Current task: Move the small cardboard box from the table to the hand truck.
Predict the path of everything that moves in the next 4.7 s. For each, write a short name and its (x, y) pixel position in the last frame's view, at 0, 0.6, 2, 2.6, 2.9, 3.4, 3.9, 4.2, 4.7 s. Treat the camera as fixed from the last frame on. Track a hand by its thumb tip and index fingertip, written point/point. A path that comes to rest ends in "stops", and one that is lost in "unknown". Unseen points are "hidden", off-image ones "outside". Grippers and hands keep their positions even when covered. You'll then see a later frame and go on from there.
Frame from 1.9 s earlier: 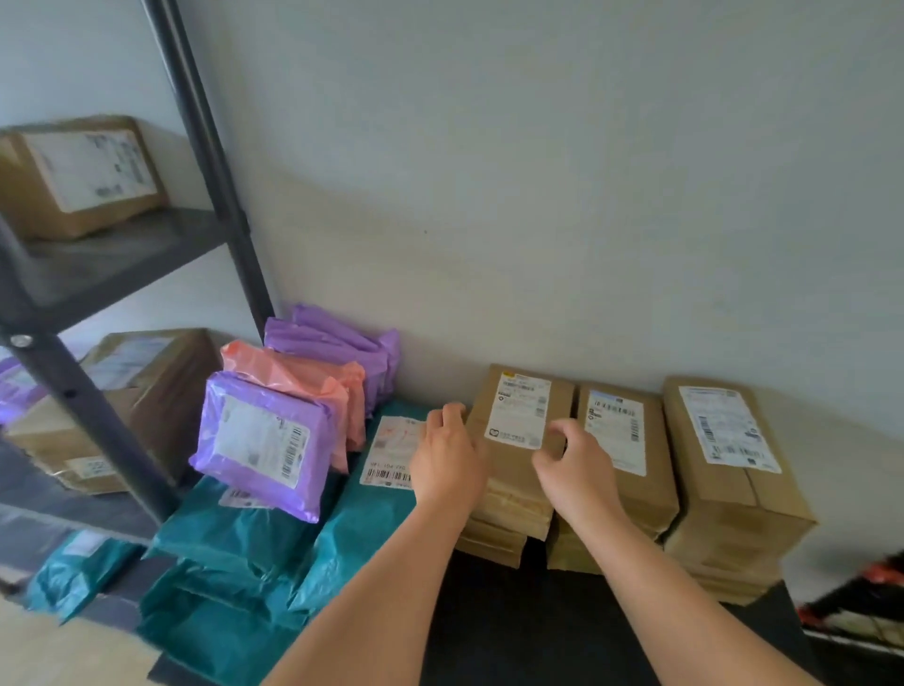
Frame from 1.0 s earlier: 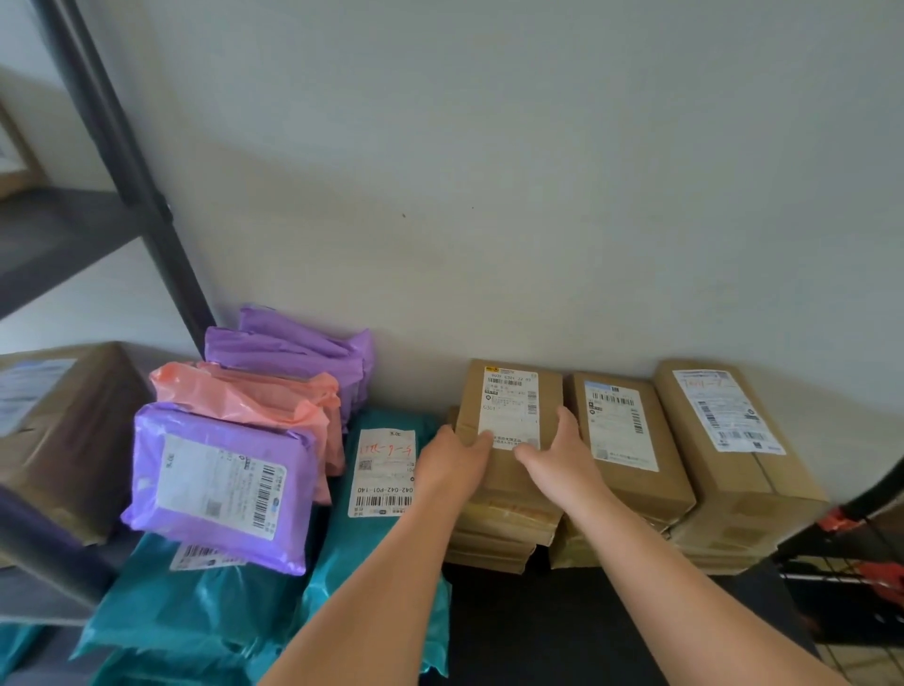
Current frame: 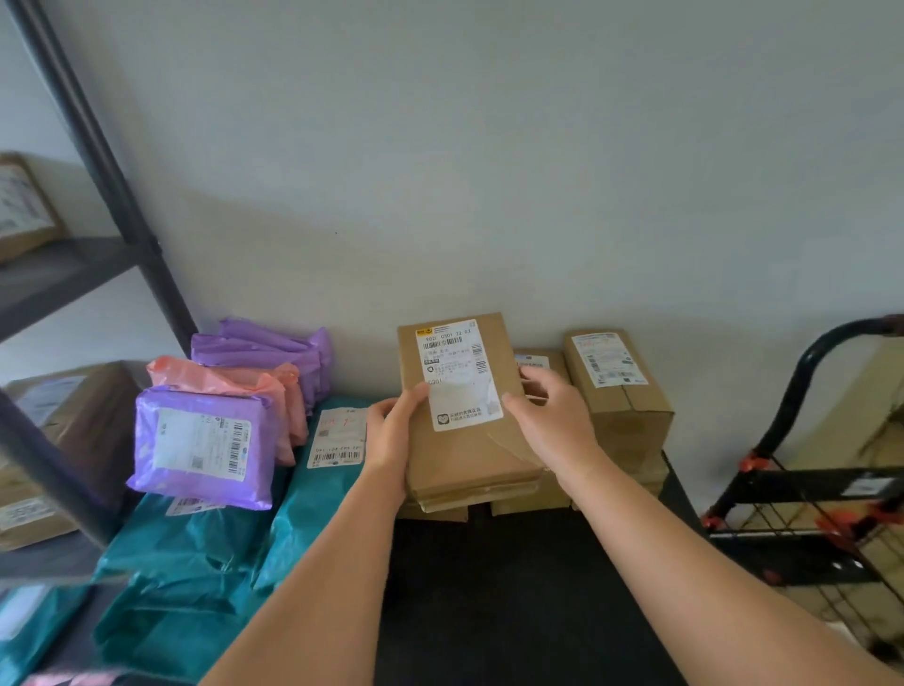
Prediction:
small cardboard box with yellow-marked label: (466, 410) (707, 541) outside outside (871, 634) (849, 644) (846, 643) (860, 636) (860, 636)
left hand: (429, 387)/(411, 401) (669, 505)/(619, 493) outside outside/(853, 588) (874, 649)/(815, 625) (864, 670)/(804, 638) (863, 673)/(806, 644) (892, 654)/(860, 633) outside
right hand: (505, 391)/(511, 364) (773, 525)/(755, 508) outside outside outside/(895, 636) (895, 668)/(870, 644) (892, 667)/(868, 647) outside/(883, 629) outside

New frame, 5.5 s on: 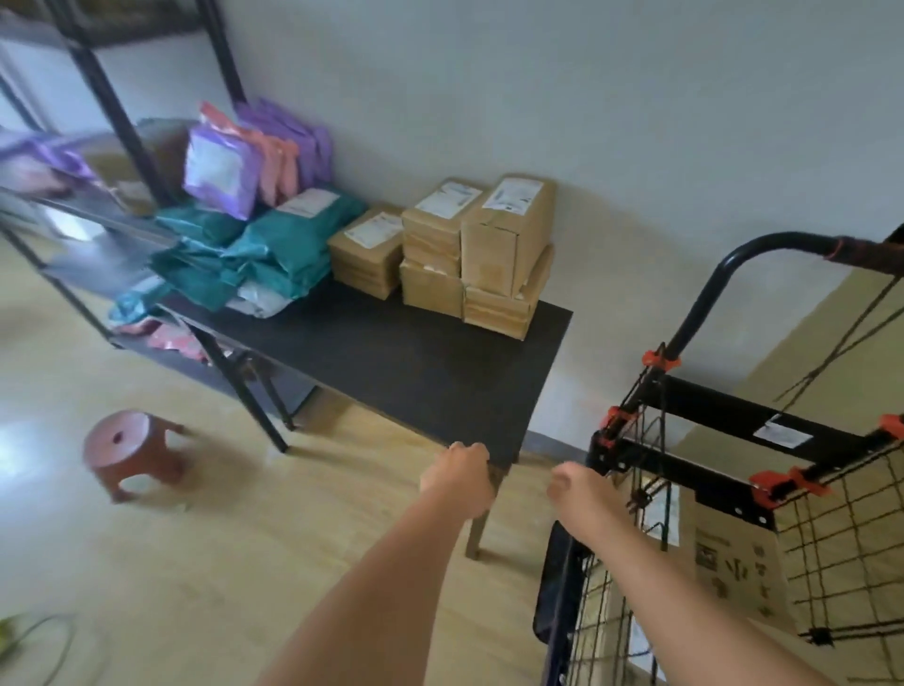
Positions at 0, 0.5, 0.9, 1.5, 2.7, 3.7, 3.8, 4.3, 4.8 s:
small cardboard box with blue-marked label: (442, 223) (442, 223) (442, 223) (442, 223) (438, 212) (400, 228) (398, 235) (421, 320) (551, 442)
left hand: (478, 480)/(482, 454) (369, 443)/(382, 416) (347, 381)/(355, 355) (369, 260)/(371, 247) (410, 205)/(406, 223) (387, 210)/(393, 228) (384, 214)/(389, 231) (402, 287)/(405, 309) (530, 397)/(528, 418)
right hand: (552, 478)/(548, 471) (444, 432)/(448, 420) (410, 363)/(416, 356) (411, 233)/(411, 230) (428, 213)/(451, 197) (411, 224)/(422, 231) (412, 231)/(420, 241) (449, 313)/(451, 332) (591, 459)/(602, 477)

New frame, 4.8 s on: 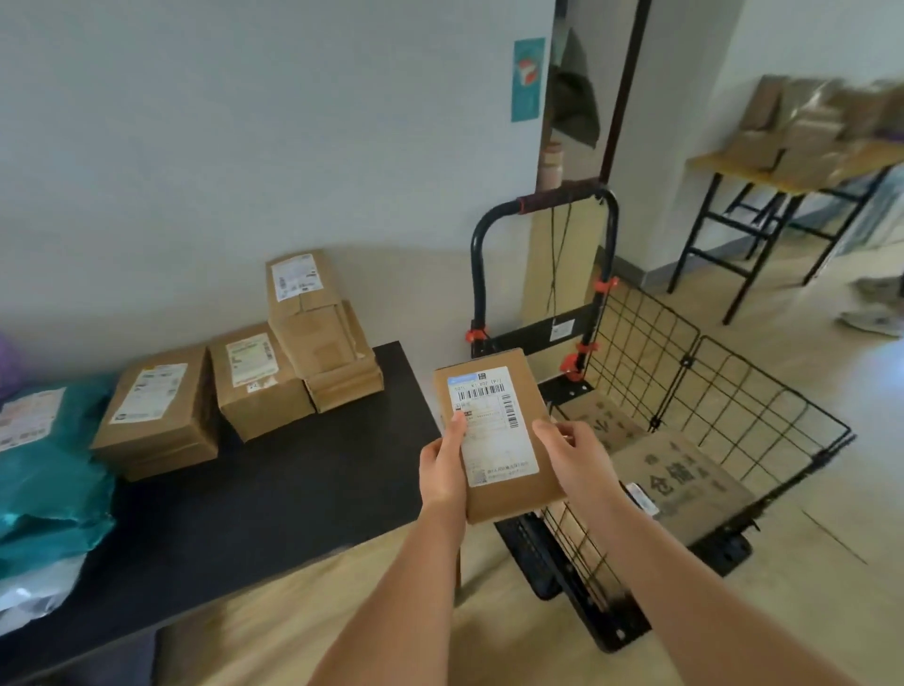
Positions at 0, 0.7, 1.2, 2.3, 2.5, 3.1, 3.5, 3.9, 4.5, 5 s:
small cardboard box with blue-marked label: (497, 436) (613, 366) (632, 349) (592, 423) stops
left hand: (463, 416)/(464, 435) (589, 344)/(581, 365) (612, 335)/(611, 352) (586, 429)/(583, 426) (589, 436)/(581, 432) (605, 428)/(595, 422) (598, 405)/(592, 403) (580, 386)/(568, 379) (497, 441)/(488, 432) (405, 470)/(388, 460)
right hand: (536, 420)/(547, 427) (653, 361)/(656, 372) (662, 346)/(661, 353) (617, 421)/(608, 423) (617, 423)/(608, 425) (612, 409)/(604, 408) (609, 388)/(603, 389) (601, 371)/(594, 377) (519, 403)/(513, 412) (437, 440)/(434, 447)

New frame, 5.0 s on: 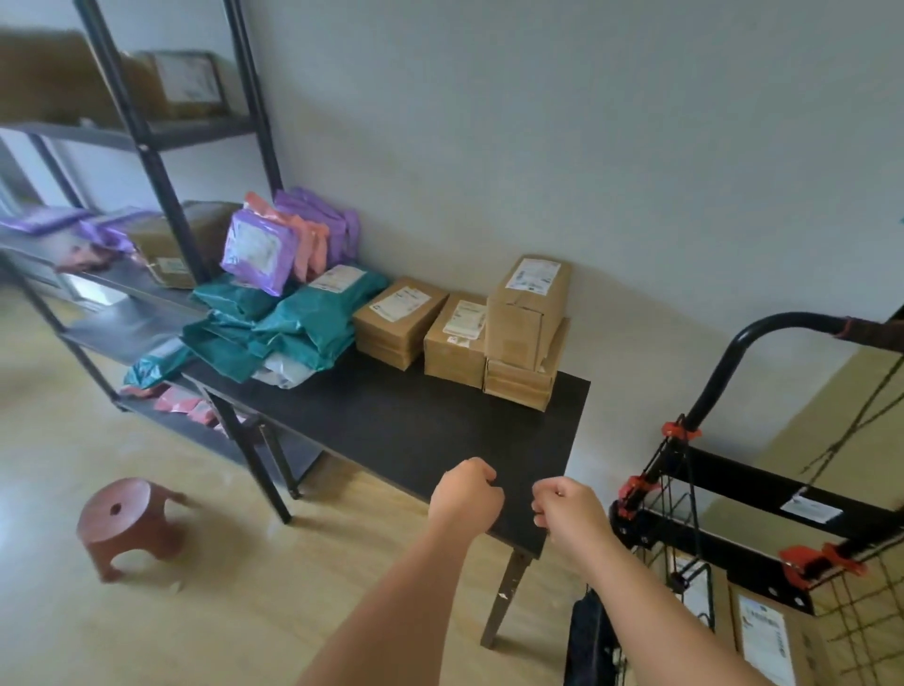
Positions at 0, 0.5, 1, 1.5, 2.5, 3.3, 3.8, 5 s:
tall taped cardboard box: (528, 310) (528, 310) (528, 310) (530, 310) (534, 301) (619, 422) (776, 569) outside
left hand: (494, 482)/(490, 463) (471, 388)/(462, 369) (488, 311)/(475, 288) (545, 321)/(505, 281) (524, 290)/(488, 283) (552, 382)/(545, 405) (725, 459)/(735, 491) outside
right hand: (537, 483)/(530, 486) (521, 386)/(517, 388) (552, 318)/(551, 323) (557, 331)/(548, 321) (557, 319)/(558, 337) (652, 441)/(655, 468) outside/(876, 593) outside

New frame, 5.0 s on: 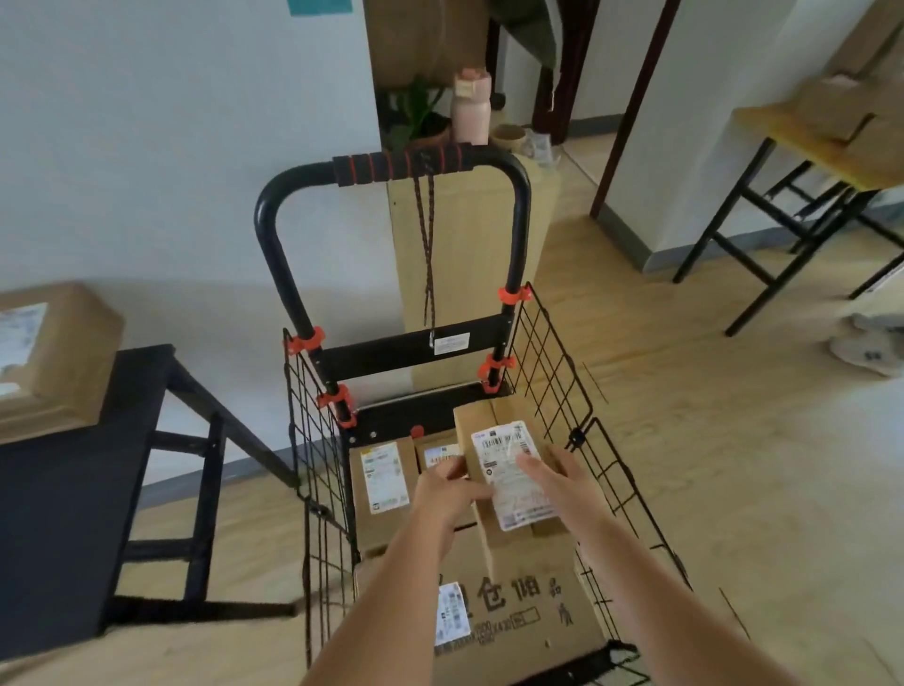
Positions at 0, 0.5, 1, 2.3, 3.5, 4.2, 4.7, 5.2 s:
tall taped cardboard box: (508, 478) (516, 441) (507, 454) stops
left hand: (495, 495)/(481, 463) (508, 456)/(480, 427) (503, 478)/(478, 450) (462, 483)/(443, 464) outside outside outside outside
right hand: (512, 462)/(528, 460) (531, 454)/(534, 432) (517, 469)/(520, 447) (477, 461)/(483, 440) outside outside outside outside

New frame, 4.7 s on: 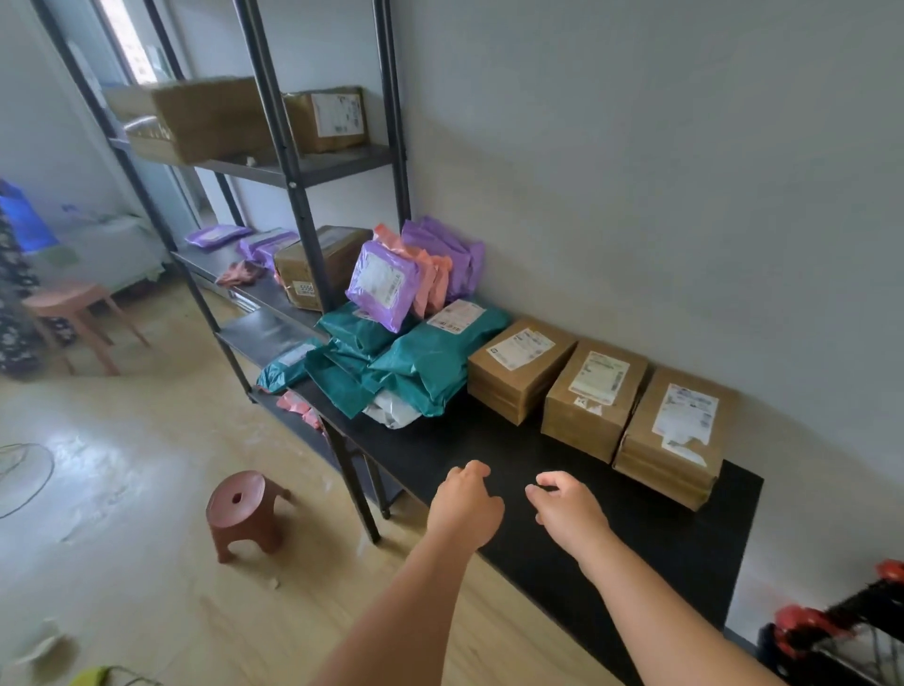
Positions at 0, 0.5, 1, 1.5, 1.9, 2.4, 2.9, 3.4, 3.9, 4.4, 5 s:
small cardboard box with yellow-marked label: (520, 368) (520, 368) (520, 368) (526, 366) (527, 369) (525, 343) (533, 349) (581, 417) (590, 502) outside outside
left hand: (495, 491)/(483, 457) (506, 425)/(495, 399) (503, 358)/(504, 340) (514, 358)/(504, 329) (521, 355)/(501, 332) (522, 338)/(497, 314) (525, 345)/(496, 315) (550, 390)/(538, 384) (556, 485)/(542, 477) (614, 665)/(622, 665) outside
right hand: (528, 483)/(536, 472) (527, 418)/(536, 413) (533, 357)/(544, 360) (534, 359)/(543, 362) (529, 360)/(553, 364) (525, 339)/(537, 327) (547, 343)/(558, 336) (633, 413)/(634, 406) (648, 499)/(660, 502) outside outside

